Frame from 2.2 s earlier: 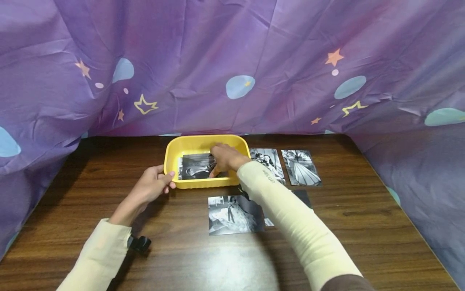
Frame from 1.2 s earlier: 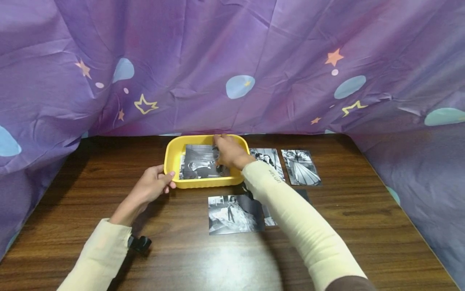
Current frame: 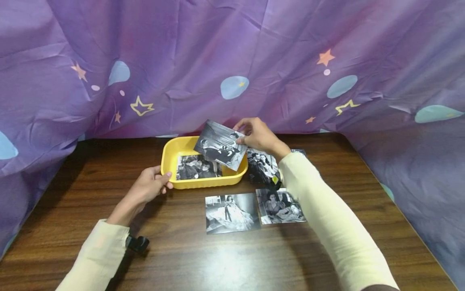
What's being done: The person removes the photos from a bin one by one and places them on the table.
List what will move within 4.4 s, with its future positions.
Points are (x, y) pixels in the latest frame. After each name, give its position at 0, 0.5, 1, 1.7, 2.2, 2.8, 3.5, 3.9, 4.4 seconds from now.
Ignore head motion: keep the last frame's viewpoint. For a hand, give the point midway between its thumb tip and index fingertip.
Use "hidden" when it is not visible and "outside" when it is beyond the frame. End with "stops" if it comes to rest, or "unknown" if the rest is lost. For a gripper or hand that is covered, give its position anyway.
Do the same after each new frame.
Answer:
dark black-and-white portrait photo: (222, 145) (254, 142) (297, 142) (328, 156) (332, 165) stops
right hand: (242, 138) (276, 138) (318, 142) (345, 160) (349, 172) (349, 173) (348, 174) (347, 163) (298, 140)

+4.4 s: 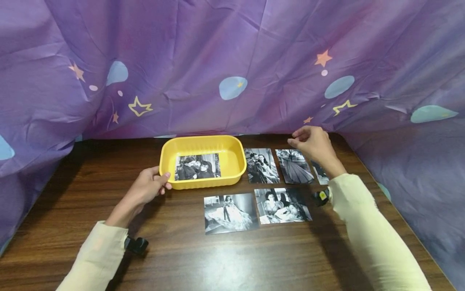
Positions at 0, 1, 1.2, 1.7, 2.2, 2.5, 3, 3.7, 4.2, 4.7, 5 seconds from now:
black-and-white landscape photo of a couple: (198, 167) (198, 167) (197, 167) (196, 167) (194, 169) (194, 168) (195, 165) (199, 161) (220, 153) (256, 152) (283, 158)
right hand: (296, 139) (222, 156) (219, 160) (219, 166) (218, 166) (219, 162) (218, 159) (224, 150) (245, 143) (281, 142) (307, 148)

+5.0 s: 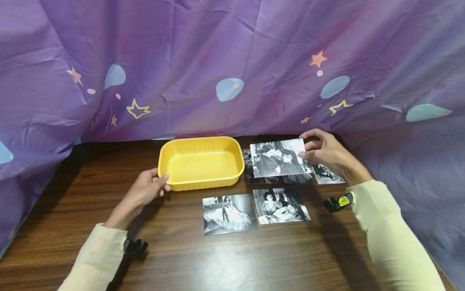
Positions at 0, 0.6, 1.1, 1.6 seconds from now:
black-and-white landscape photo of a couple: (280, 158) (328, 187) (334, 200) (333, 202)
right hand: (304, 147) (347, 174) (352, 186) (349, 190)

